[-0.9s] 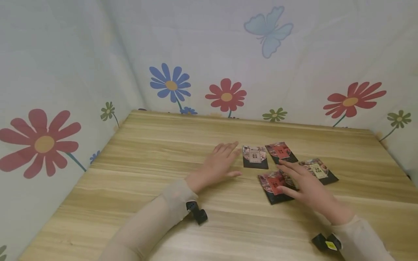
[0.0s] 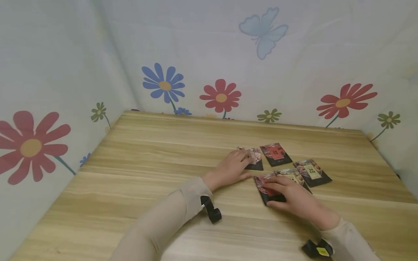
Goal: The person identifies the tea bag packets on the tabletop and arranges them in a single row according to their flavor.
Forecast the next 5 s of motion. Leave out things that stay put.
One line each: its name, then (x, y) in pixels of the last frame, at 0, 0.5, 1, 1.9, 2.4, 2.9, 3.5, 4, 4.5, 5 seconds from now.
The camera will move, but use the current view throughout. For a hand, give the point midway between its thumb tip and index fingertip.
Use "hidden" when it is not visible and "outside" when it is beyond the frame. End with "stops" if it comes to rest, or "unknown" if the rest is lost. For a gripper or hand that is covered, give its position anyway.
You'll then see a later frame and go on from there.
pink-label tea packet: (250, 159) (249, 159) (248, 161) (239, 165) (235, 168) (231, 171) (224, 176) (217, 178) (210, 179) (208, 180)
left hand: (248, 166) (247, 166) (245, 166) (236, 170) (232, 173) (227, 177) (222, 181) (214, 183) (207, 185) (204, 186)

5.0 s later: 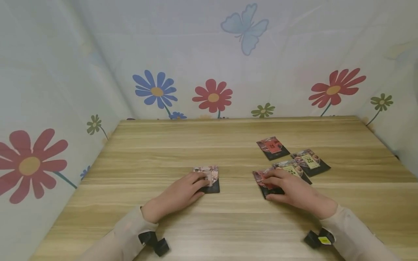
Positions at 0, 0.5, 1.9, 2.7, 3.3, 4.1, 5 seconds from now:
red-label tea packet: (270, 184) (269, 183) (257, 179) (251, 178) (242, 177) (234, 178) (232, 178)
right hand: (258, 187) (256, 187) (245, 182) (238, 181) (230, 181) (221, 181) (221, 178)

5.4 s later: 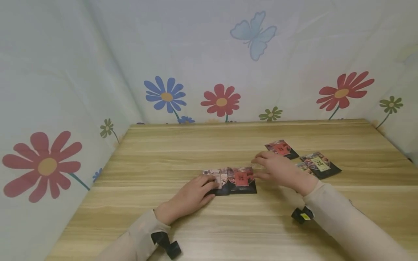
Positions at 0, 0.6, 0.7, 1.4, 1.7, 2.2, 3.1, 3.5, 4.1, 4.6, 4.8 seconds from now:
red-label tea packet: (281, 151) (281, 151) (281, 151) (281, 152) (280, 152) (277, 152) (268, 158) (266, 161) (262, 166) (263, 170) (263, 172)
right hand: (248, 168) (267, 153) (270, 154) (271, 154) (270, 154) (266, 156) (259, 161) (257, 164) (255, 171) (255, 175) (256, 177)

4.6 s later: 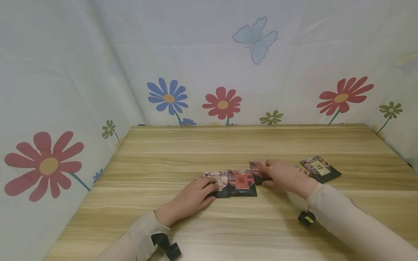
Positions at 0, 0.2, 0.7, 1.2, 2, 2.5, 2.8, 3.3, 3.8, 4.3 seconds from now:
red-label tea packet: (264, 173) (265, 175) (266, 179) (268, 183) stops
right hand: (256, 177) (257, 180) (259, 186) (261, 190) (259, 187) (267, 180) (276, 178) (287, 178) (291, 182) (290, 182)

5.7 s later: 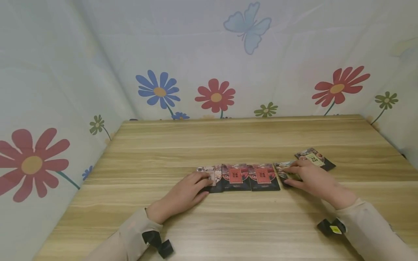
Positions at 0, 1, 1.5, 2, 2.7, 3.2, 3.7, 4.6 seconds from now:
right hand: (278, 175) (276, 175) (279, 171) (287, 166) (298, 161) (300, 163) (299, 164) (301, 167)

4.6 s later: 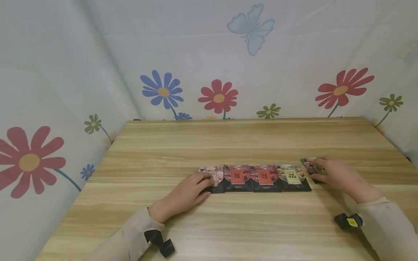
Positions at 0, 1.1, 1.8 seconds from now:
right hand: (304, 168) (305, 176) (304, 177)

